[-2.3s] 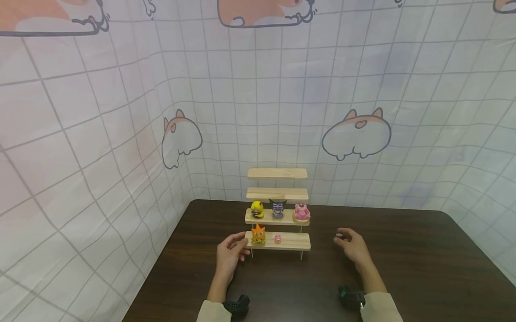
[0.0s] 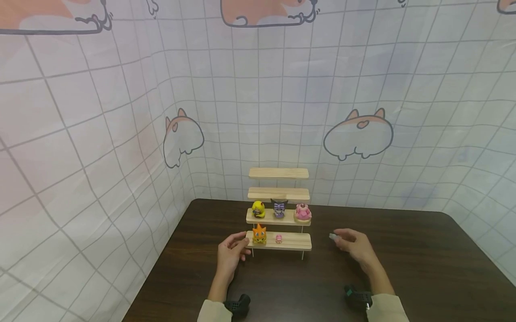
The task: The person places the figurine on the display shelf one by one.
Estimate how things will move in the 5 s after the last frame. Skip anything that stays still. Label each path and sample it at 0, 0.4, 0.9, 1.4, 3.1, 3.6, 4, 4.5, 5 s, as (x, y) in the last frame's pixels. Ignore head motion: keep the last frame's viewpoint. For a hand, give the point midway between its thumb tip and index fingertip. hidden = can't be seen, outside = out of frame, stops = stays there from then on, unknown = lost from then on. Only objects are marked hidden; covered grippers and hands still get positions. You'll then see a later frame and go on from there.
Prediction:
small gray figurine: (333, 237) (332, 232) (329, 230) (328, 230) (320, 232) (317, 232) (311, 233) (305, 234) (300, 236)
right hand: (331, 233) (329, 229) (326, 228) (324, 227) (315, 230) (312, 230) (307, 232) (300, 234) (296, 235)

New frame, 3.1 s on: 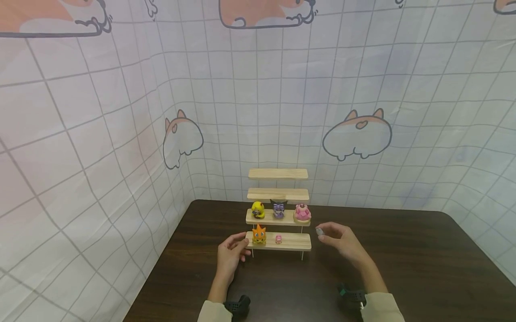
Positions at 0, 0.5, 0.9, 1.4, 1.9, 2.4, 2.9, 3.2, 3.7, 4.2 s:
small gray figurine: (319, 232) (316, 232) (310, 234) (304, 234) (300, 236) (296, 237) stops
right hand: (315, 230) (311, 230) (306, 232) (299, 234) (296, 235) (292, 236) (290, 236) (291, 236) (293, 237) (305, 237)

